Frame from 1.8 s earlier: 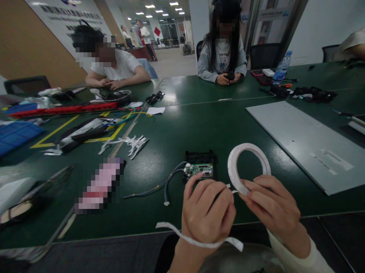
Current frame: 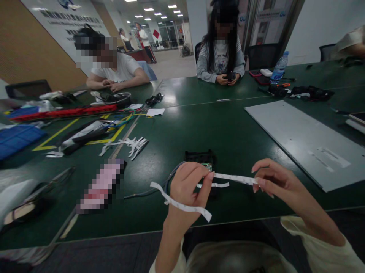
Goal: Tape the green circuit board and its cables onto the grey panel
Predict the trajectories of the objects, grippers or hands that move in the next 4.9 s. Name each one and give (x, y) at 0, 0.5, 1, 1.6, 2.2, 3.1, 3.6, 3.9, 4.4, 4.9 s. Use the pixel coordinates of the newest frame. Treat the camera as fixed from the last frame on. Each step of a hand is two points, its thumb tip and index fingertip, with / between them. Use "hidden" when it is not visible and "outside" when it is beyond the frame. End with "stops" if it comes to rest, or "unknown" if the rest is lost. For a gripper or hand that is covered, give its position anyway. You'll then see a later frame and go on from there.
white tape roll: (257, 183) (245, 169) (249, 164) (251, 159) (246, 165) (243, 168) (265, 154) (259, 116) (256, 102) (260, 99)
white tape strip: (181, 206) (178, 208) (177, 211) (177, 223) (221, 214) (214, 220) (162, 216) (162, 216) (162, 213) (154, 208)
left hand: (210, 174)/(210, 181) (202, 174)/(206, 180) (197, 179)/(201, 181) (198, 180)/(196, 169) (235, 184)/(235, 186) (232, 192)/(237, 200) (184, 180)/(187, 183) (177, 185)/(180, 182) (175, 186)/(182, 175) (174, 185)/(183, 171)
right hand: (256, 181)/(253, 174) (254, 179)/(250, 167) (249, 178)/(249, 169) (247, 179)/(243, 170) (244, 184)/(235, 176) (244, 190)/(246, 197) (268, 169)/(272, 163) (261, 123)/(261, 122) (256, 107)/(253, 107) (255, 106)/(255, 105)

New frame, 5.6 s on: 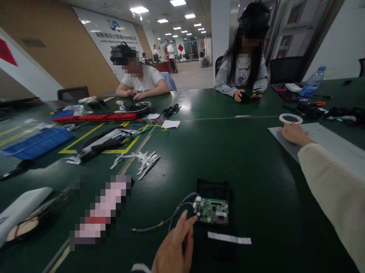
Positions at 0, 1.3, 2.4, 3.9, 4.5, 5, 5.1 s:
grey panel: (334, 159) outside (311, 233) hidden (241, 212) stops
green circuit board on black mount with cables: (213, 210) (219, 211) (216, 202) (254, 198) (238, 200) (249, 203) (249, 202)
white tape strip: (144, 268) (181, 236) outside (207, 204) (200, 208) (209, 206) (208, 208)
white tape strip: (229, 238) (229, 238) (231, 230) (273, 222) (257, 219) (267, 222) (267, 222)
white tape strip: hidden hidden hidden hidden (222, 183) (231, 184) (229, 183)
left hand: (187, 231)/(192, 215) (205, 227)/(209, 218) (193, 229)/(204, 227) (232, 195)/(234, 184) (225, 213)/(227, 191) (232, 214)/(235, 194) (231, 214)/(234, 192)
right hand: (280, 128)/(284, 126) (284, 183)/(281, 165) (253, 222)/(243, 191) unknown

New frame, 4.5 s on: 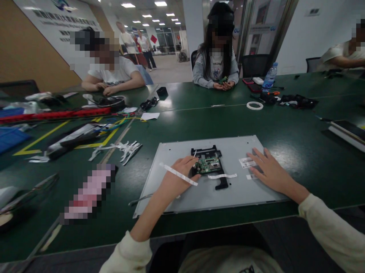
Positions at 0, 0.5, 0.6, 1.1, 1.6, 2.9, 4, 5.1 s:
green circuit board on black mount with cables: (208, 164) (215, 164) (215, 163) (213, 164) (213, 164) (214, 162) (219, 161) (217, 160)
white tape strip: (179, 174) (186, 172) (184, 173) (178, 173) (175, 180) (178, 180) (207, 171) (211, 182)
white tape strip: (222, 176) (229, 176) (229, 176) (229, 176) (229, 176) (224, 175) (231, 174) (238, 172)
white tape strip: (195, 154) (202, 154) (201, 153) (189, 152) hidden (188, 152) (222, 151) (223, 159)
left hand: (198, 175)/(199, 160) (204, 175)/(205, 160) (203, 175)/(204, 159) (193, 174)/(194, 163) (183, 179)/(186, 169) (192, 172)/(195, 161) (220, 167)/(223, 160) (230, 169)/(226, 175)
right hand: (253, 169)/(249, 155) (253, 170)/(249, 155) (253, 169)/(249, 155) (252, 168)/(249, 156) (233, 181)/(225, 161) (227, 174)/(219, 162) (237, 172)/(236, 174) (240, 169)/(238, 172)

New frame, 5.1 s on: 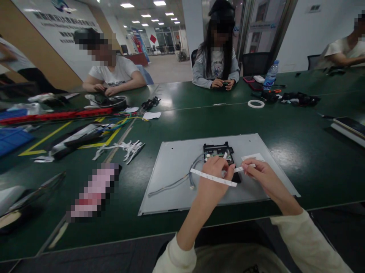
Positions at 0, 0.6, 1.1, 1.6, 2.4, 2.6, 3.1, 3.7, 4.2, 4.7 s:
white tape strip: (214, 178) (221, 182) (224, 183) (219, 178) (209, 174) (196, 159) (205, 152) (210, 154) stops
white tape strip: (241, 168) (238, 169) (237, 169) (237, 171) (231, 171) stops
white tape strip: (225, 155) hidden hidden hidden (231, 172) (227, 155) (227, 144) (227, 147) (229, 142) (229, 147)
left hand: (233, 166)/(229, 172) (229, 169)/(228, 172) (228, 171)/(228, 172) (227, 173)/(224, 169) (228, 179)/(227, 183) (215, 160)/(214, 163) (215, 144)/(219, 137) (221, 150)/(224, 145) stops
right hand: (243, 166)/(241, 169) (242, 168)/(241, 170) (242, 170)/(241, 166) (248, 170)/(247, 165) (235, 170)/(230, 171) (240, 158)/(236, 159) (235, 148)/(235, 144) (235, 152)/(233, 152) (237, 145)/(237, 144) (235, 152)/(235, 151)

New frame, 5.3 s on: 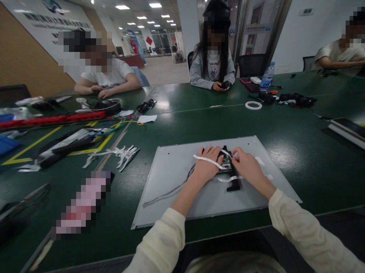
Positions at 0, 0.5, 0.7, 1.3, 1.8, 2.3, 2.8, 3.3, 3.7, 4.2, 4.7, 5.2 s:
white tape strip: (209, 160) (209, 160) (210, 160) (208, 164) (205, 181) (213, 171) (195, 172) (187, 175) (188, 176) (188, 176) (188, 177) (189, 179)
left hand: (222, 156)/(222, 149) (220, 157)/(222, 150) (220, 157)/(222, 150) (220, 158)/(221, 146) (212, 182)/(214, 167) (190, 194)/(187, 176) (183, 195)/(185, 183) (183, 195)/(186, 181) (185, 186)/(190, 174) (187, 186)/(190, 175) (187, 185)/(188, 172) (189, 185)/(187, 167)
right hand: (235, 159)/(233, 156) (235, 160)/(234, 158) (238, 162)/(236, 160) (233, 177)/(219, 168) (231, 197)/(223, 195) (231, 185)/(225, 180) (205, 185)/(197, 179) (198, 191)/(194, 189) (199, 191)/(195, 191) (197, 192)/(195, 194) (199, 193)/(192, 190) (201, 210)/(193, 200)

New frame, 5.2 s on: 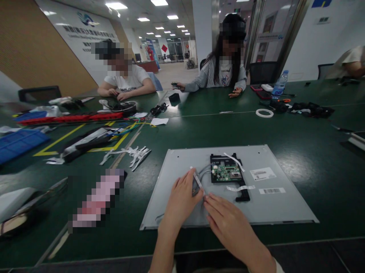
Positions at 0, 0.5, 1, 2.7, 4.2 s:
left hand: (199, 189)/(197, 171) (199, 187)/(197, 171) (191, 181)/(189, 169) (191, 183)/(190, 172) (183, 178)/(185, 170)
right hand: (211, 217)/(202, 205) (213, 217)/(203, 210) (211, 224)/(202, 202) outside (214, 223)/(207, 205)

